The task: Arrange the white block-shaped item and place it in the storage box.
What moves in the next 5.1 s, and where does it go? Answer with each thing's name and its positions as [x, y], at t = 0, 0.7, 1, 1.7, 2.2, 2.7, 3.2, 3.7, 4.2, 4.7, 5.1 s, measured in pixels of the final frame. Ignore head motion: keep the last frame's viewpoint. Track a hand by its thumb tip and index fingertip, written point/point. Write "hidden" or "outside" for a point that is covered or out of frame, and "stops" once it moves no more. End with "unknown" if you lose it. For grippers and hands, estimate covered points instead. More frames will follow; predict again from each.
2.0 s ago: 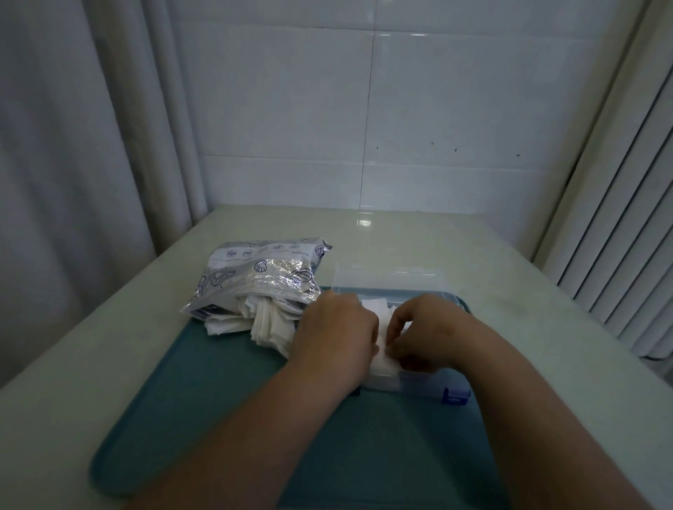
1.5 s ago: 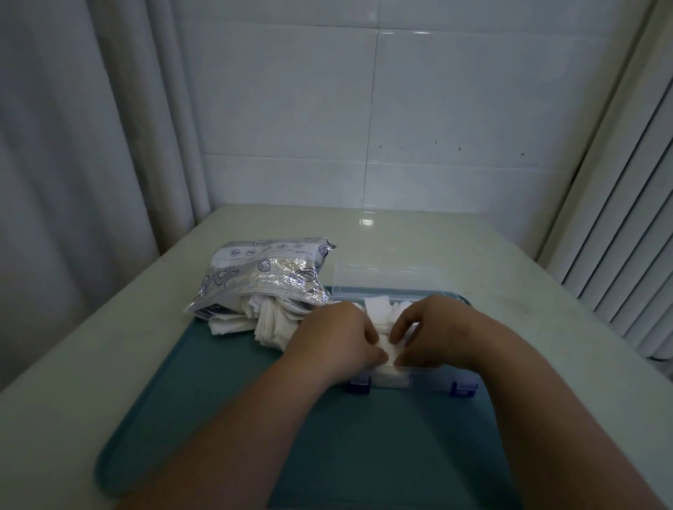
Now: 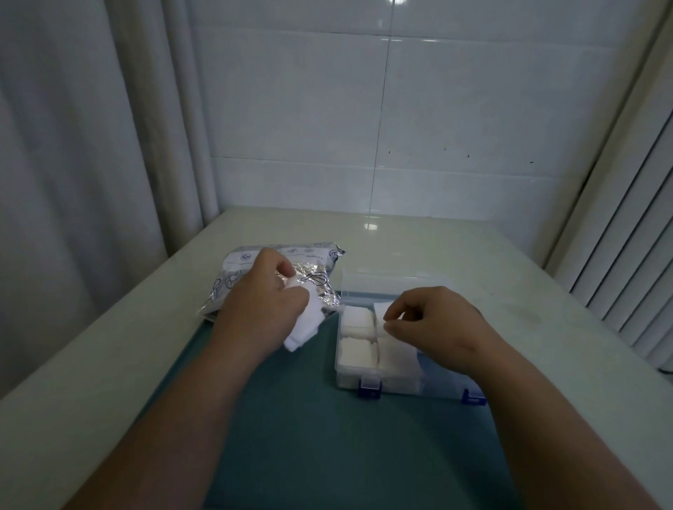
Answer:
stack of white cotton pads: [303, 313] [339, 303] [345, 319] [354, 322] [352, 324] [357, 327] [350, 325] [362, 323] [358, 324] [358, 316] [372, 305]
left hand: [295, 292]/[295, 276] [337, 328]/[333, 300] [333, 293]/[343, 285] [336, 289]/[342, 296] [343, 289]/[351, 299] [339, 298]/[352, 299] [330, 297]/[343, 293] [352, 310]/[360, 307] [345, 296]/[346, 300] [327, 297]/[332, 296] [286, 265]/[293, 268]
right hand: [386, 316]/[384, 317] [353, 312]/[365, 294] [357, 324]/[365, 299] [333, 336]/[357, 290] [346, 338]/[360, 296] [343, 335]/[356, 301] [350, 333]/[361, 310] [356, 330]/[360, 314] [352, 323]/[356, 311] [362, 314]/[365, 301] [378, 302]/[381, 293]

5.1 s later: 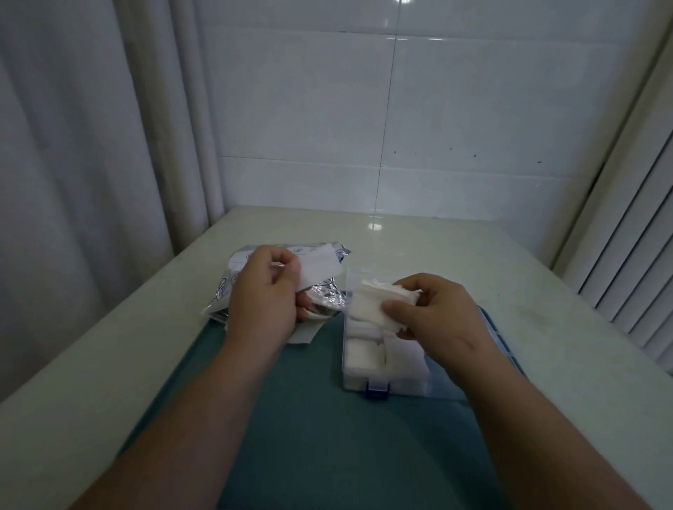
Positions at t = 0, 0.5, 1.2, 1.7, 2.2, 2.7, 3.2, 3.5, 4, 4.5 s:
stack of white cotton pads: [379, 305] [363, 309] [361, 310] [359, 316] [359, 323] [361, 302] [372, 332] [366, 342] [365, 349] [369, 351]
left hand: [292, 264]/[299, 267] [341, 292]/[336, 286] [346, 294]/[340, 273] [346, 307]/[342, 295] [345, 295]/[354, 306] [350, 285]/[347, 281] [363, 313]/[357, 305] [356, 317]/[358, 308] [354, 316]/[356, 325] [360, 322]/[358, 325]
right hand: [384, 302]/[387, 293] [379, 310]/[367, 290] [372, 313]/[367, 296] [378, 322]/[364, 290] [353, 329]/[356, 302] [371, 310]/[382, 293] [373, 321]/[384, 319] [371, 339]/[380, 339] [369, 349]/[377, 341] [372, 338]/[378, 328]

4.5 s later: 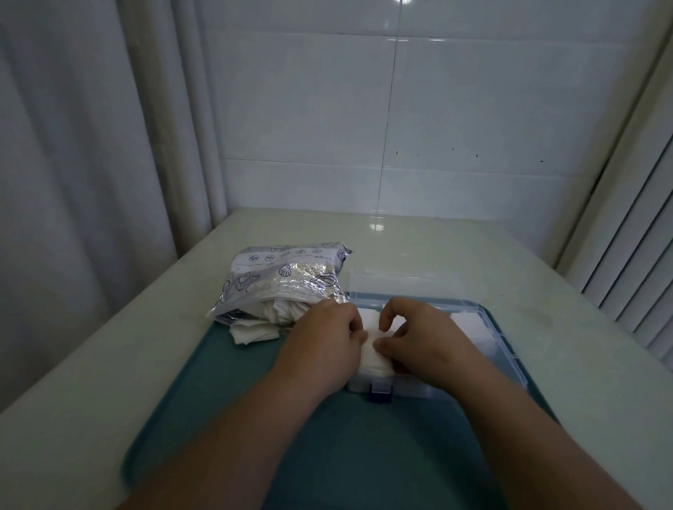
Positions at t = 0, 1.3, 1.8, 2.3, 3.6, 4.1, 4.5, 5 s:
stack of white cotton pads: hidden hidden hidden [303, 314] [293, 320] [303, 317] [348, 296] [358, 303]
silver foil bag: [281, 278] [281, 278] [281, 278] [281, 278] [305, 279] [279, 276] stops
left hand: [364, 323]/[362, 326] [369, 348]/[368, 329] [357, 327]/[356, 326] [292, 300]/[256, 280] [282, 282]/[274, 272] [300, 287]/[297, 276] [340, 296]/[336, 258] [338, 286]/[340, 294]
right hand: [376, 339]/[383, 329] [370, 363]/[373, 340] [371, 340]/[364, 333] [379, 325]/[371, 325] [369, 317]/[360, 299] [371, 311]/[350, 296] [364, 297]/[378, 278] [368, 315]/[383, 294]

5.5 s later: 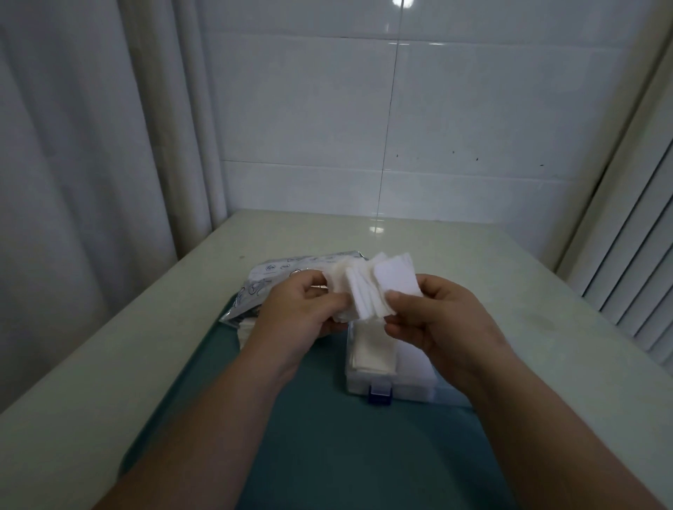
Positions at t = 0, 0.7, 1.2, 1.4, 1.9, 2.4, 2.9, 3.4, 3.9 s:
stack of white cotton pads: [373, 288] [372, 292] [370, 295] [367, 290] [364, 295] [364, 298] [368, 300] [370, 299] [370, 307]
left hand: [349, 297]/[350, 288] [353, 298]/[351, 290] [359, 295]/[358, 295] [352, 299]/[348, 290] [357, 291]/[356, 290] [367, 297]/[361, 296] [364, 304]/[355, 283] [361, 306]/[366, 284] [361, 300]/[362, 284]
right hand: [386, 298]/[382, 286] [391, 294]/[385, 288] [381, 297]/[384, 292] [392, 289]/[391, 290] [381, 299]/[381, 301] [382, 292]/[389, 292] [376, 299]/[392, 292] [377, 308]/[386, 284] [373, 312]/[381, 288]

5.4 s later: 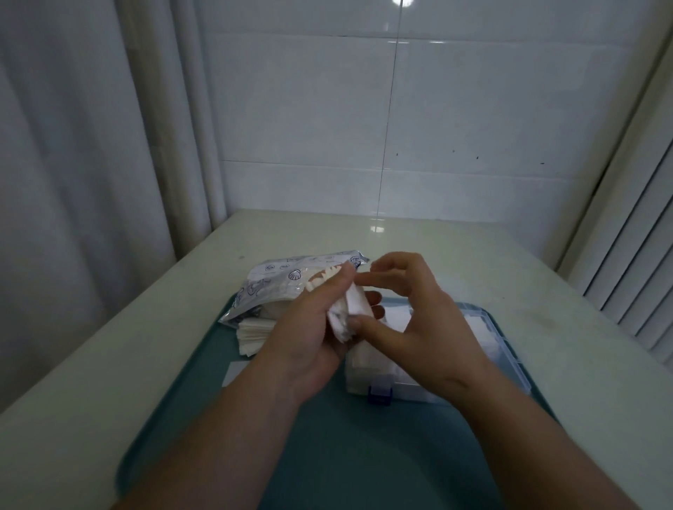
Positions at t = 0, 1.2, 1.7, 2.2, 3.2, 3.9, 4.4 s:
stack of white cotton pads: [345, 305] [350, 318] [353, 325] [340, 312] [366, 283] [371, 296] [386, 311]
left hand: [353, 271]/[367, 272] [374, 295]/[378, 267] [379, 300]/[389, 292] [353, 288]/[360, 264] [358, 288]/[358, 260] [362, 306]/[351, 268] [379, 309]/[363, 268]
right hand: [344, 322]/[366, 270] [343, 353]/[354, 295] [332, 376]/[352, 284] [340, 357]/[364, 263] [392, 277]/[397, 277] [377, 301]/[396, 273] [393, 298]/[407, 280]

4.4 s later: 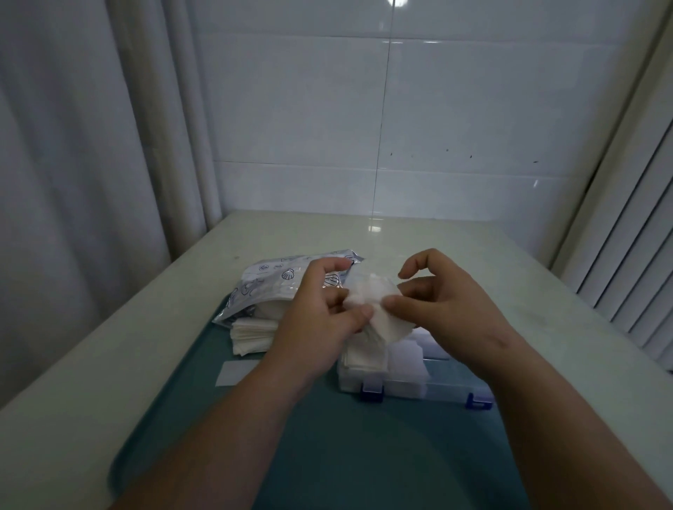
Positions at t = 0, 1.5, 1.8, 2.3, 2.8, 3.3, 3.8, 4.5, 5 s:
stack of white cotton pads: [377, 308] [459, 355] [455, 359] [448, 365] stops
left hand: [370, 307]/[355, 266] [435, 326]/[432, 325] [431, 332]/[429, 330] [426, 343]/[428, 333] [441, 365]/[435, 345] [440, 365]/[430, 349] [438, 367]/[426, 345] [354, 318]/[355, 310] [264, 362]/[295, 319]
right hand: [384, 296]/[398, 278] [456, 348]/[451, 345] [451, 348]/[450, 346] [447, 374]/[448, 360] [454, 373]/[446, 361] [455, 375]/[450, 361] [455, 376]/[449, 358] [428, 320]/[417, 318] [410, 320]/[395, 316]

